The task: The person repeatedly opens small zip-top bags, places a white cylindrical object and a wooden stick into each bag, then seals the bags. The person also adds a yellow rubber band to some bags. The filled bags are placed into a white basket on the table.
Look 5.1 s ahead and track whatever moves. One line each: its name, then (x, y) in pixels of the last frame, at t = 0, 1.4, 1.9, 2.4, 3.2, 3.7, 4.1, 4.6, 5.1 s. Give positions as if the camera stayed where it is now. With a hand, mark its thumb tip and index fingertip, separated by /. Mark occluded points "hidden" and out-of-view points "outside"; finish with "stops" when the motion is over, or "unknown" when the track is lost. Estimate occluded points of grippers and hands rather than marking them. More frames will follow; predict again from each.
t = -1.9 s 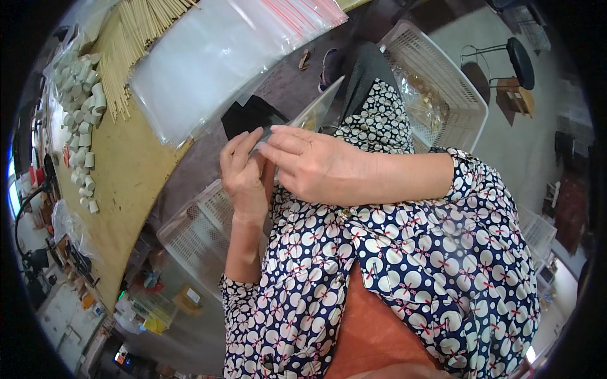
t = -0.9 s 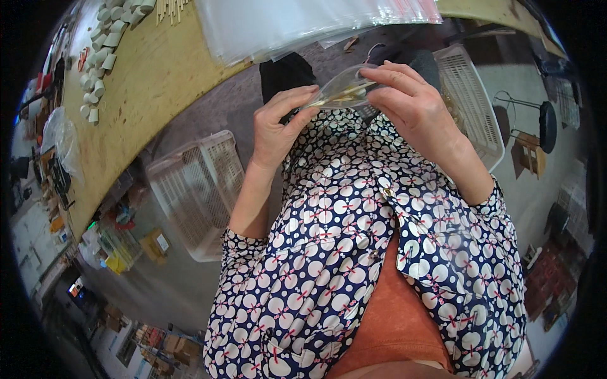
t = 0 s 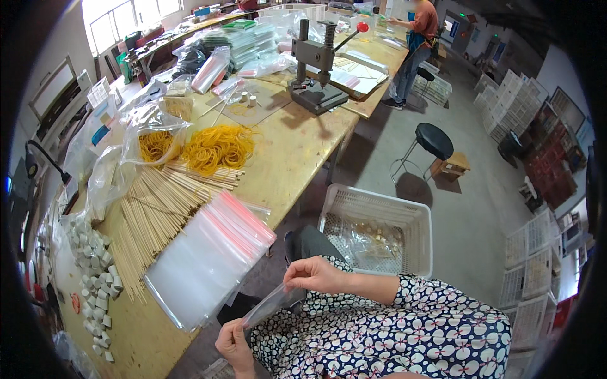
clear zip-top bag: (271, 305) (293, 282) (352, 220) hidden hidden hidden hidden hidden hidden
clear zip-top bag: hidden hidden (193, 276) (235, 299) (279, 287) (281, 282) (286, 283) (262, 312) (261, 307)
left hand: (237, 322)/(242, 322) (270, 306)/(263, 314) (212, 252)/(205, 256) (227, 287)/(219, 286) (273, 307)/(274, 307) (287, 310)/(282, 299) (286, 312)/(281, 314) (244, 328)/(238, 328) (110, 338)/(98, 331)
right hand: (287, 285)/(285, 286) (313, 243)/(309, 244) (378, 212)/(374, 204) (270, 277)/(267, 281) (272, 303)/(279, 306) (283, 283)/(288, 291) (288, 285)/(291, 289) (284, 294)/(276, 293) (287, 296)/(282, 296)

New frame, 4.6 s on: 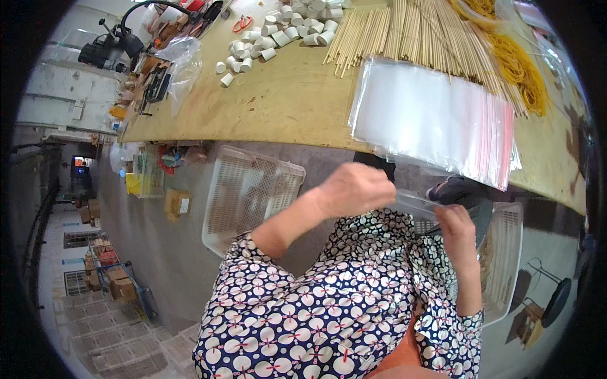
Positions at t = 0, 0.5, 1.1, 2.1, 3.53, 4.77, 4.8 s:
clear zip-top bag: (414, 206) (413, 200) (402, 194) (420, 203) (427, 204) (446, 192) (445, 191)
small white cylinder: (227, 80) (232, 75) (348, 169) hidden hidden hidden hidden
small white cylinder: (236, 66) (238, 65) (385, 164) hidden hidden hidden hidden
short wooden stick: hidden hidden hidden (327, 42) (426, 205) (444, 200) (444, 199)
long wooden stick: hidden hidden hidden hidden (418, 37) (418, 69) (422, 89)
left hand: (390, 197)/(387, 190) (240, 71)/(234, 59) (373, 171)/(381, 147) (347, 28)/(334, 33) (415, 35)/(402, 40) (432, 73)/(432, 70) (438, 102)/(438, 97)
right hand: (439, 218)/(439, 209) (438, 222)/(438, 217) (426, 216)/(429, 210) (430, 232)/(432, 229) (437, 233)/(441, 227) (454, 226)/(457, 222) (454, 224)/(458, 221)

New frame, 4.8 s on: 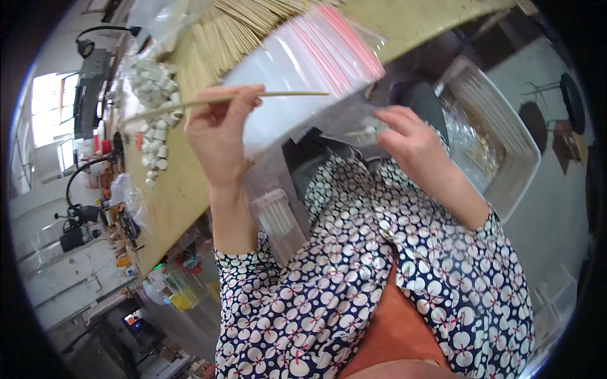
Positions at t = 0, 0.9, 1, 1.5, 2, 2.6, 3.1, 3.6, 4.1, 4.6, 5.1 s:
clear zip-top bag: (353, 126) (346, 148) (347, 147) (350, 143) (350, 147) (372, 137) (374, 131) (376, 122) (360, 138) (374, 140) (371, 146)
short wooden stick: (358, 133) (346, 146) hidden hidden hidden hidden hidden hidden hidden hidden hidden
long wooden stick: (223, 99) (333, 144) (343, 141) (348, 148) (347, 155) (371, 140) (371, 132) (373, 130) hidden hidden hidden
thick wooden stick: hidden hidden hidden hidden hidden outside outside (295, 149) (363, 140) (365, 149) (366, 153)
left hand: (245, 89)/(243, 86) (313, 153)/(310, 148) (328, 152)/(326, 147) (333, 158)/(329, 134) (327, 166)/(323, 161) (318, 3)/outside outside (212, 189)/(198, 193) (334, 144)/(333, 137) (347, 161)/(345, 149) outside
right hand: (390, 143)/(390, 137) (383, 159)/(376, 152) (375, 163)/(372, 155) (382, 153)/(381, 146) (388, 155)/(385, 147) (401, 153)/(402, 144) (406, 148)/(406, 139) (409, 140)/(410, 136) (391, 152)/(389, 144) (409, 146)/(410, 140) (402, 157)/(404, 151)

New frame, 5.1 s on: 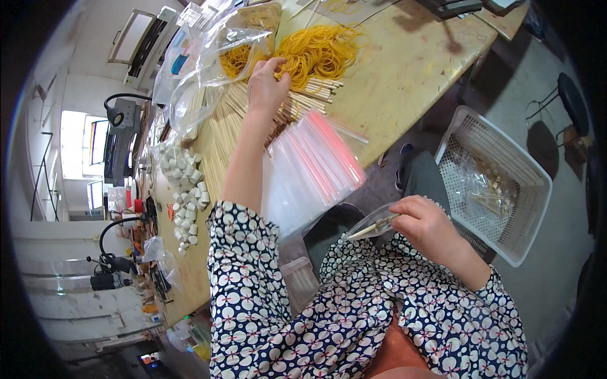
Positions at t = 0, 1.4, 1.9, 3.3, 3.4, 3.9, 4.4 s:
clear zip-top bag: (372, 224) (371, 221) (369, 216) (362, 215) (362, 215) (357, 213) (360, 221)
thick wooden stick: (368, 229) (363, 227) (364, 223) (361, 226) (361, 226) (348, 226) hidden
yellow rubber bands: (284, 72) (290, 96) (326, 181) (350, 221) (350, 221) (357, 226) (346, 237)
left hand: (285, 72)/(284, 63) (274, 98)/(283, 95) (304, 175)/(323, 178) (336, 220)/(346, 219) (337, 221)/(347, 219) (331, 241)/(322, 215) (321, 235)/(324, 235)
right hand: (398, 229)/(399, 225) (397, 227)/(398, 222) (390, 227)/(390, 222) (370, 233)/(372, 230) (371, 233)/(373, 230) (380, 226)/(378, 219) (392, 210)/(385, 204)

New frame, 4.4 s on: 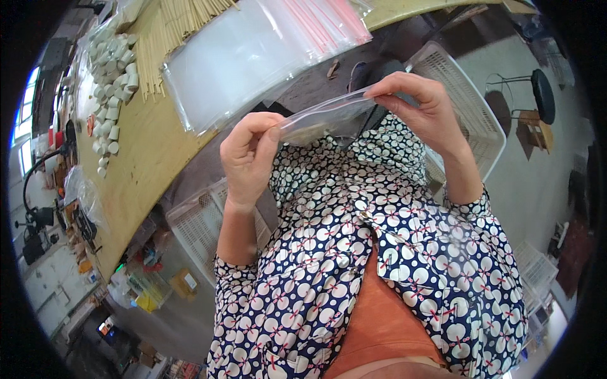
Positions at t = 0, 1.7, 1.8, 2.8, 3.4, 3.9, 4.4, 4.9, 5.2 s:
clear zip-top bag: (324, 117) (447, 102) (437, 117) hidden hidden hidden hidden hidden hidden
clear zip-top bag: hidden (234, 63) (234, 65) (324, 128) (332, 119) (328, 109) (298, 133) (297, 135) (286, 130)
small white cylinder: hidden hidden hidden hidden hidden hidden (93, 173) (125, 155) (235, 145)
left hand: (275, 127)/(279, 127) (262, 42)/(246, 44) (259, 44)/(245, 48) (308, 135)/(303, 133) (313, 113)/(312, 111) (317, 142)/(313, 142) (160, 129)/(149, 122) (131, 145)/(123, 146) (248, 146)/(232, 130)
right hand: (378, 102)/(371, 93) (485, 114)/(485, 112) (473, 107)/(472, 105) (347, 139)/(349, 149) (333, 121)/(344, 136) (338, 114)/(341, 109) (338, 126)/(322, 121) (333, 133)/(321, 127) (321, 136)/(313, 133)

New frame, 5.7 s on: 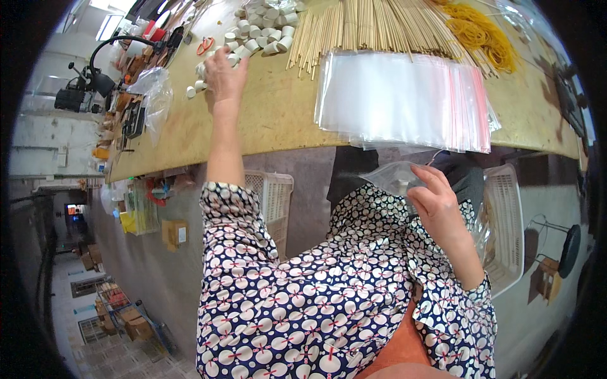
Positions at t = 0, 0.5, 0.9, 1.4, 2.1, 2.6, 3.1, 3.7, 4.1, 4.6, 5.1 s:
clear zip-top bag: (392, 178) (392, 171) (403, 185) (408, 182) (418, 172) (421, 179) (432, 180) (433, 175) (430, 170) (421, 185) (423, 179)
small white cylinder: (232, 60) (390, 157) (420, 196) (426, 192) (443, 185) hidden hidden hidden hidden hidden hidden
short wooden stick: hidden hidden (302, 50) (293, 47) (417, 177) (420, 185) (429, 185) (430, 185) (423, 178) hidden hidden
long wooden stick: hidden hidden hidden hidden hidden hidden (362, 17) (358, 19) (397, 150) (410, 163) (421, 178)
left hand: (243, 59)/(231, 51) (370, 156)/(372, 137) (309, 38)/(301, 38) (298, 41)/(290, 47) (410, 167)/(415, 147) (372, 31)/(364, 31) (370, 5)/(367, 11) outside/(348, 1) (426, 164)/(427, 156) (377, 151)/(376, 141) (400, 182)/(409, 163)
right hand: (414, 197)/(415, 193) (409, 194)/(409, 188) (420, 207)/(422, 203) (423, 205)/(426, 202) (438, 201)/(440, 195) (437, 207)/(440, 201) (446, 209)/(449, 205) (445, 204)/(448, 202) (443, 198)/(447, 193) stops

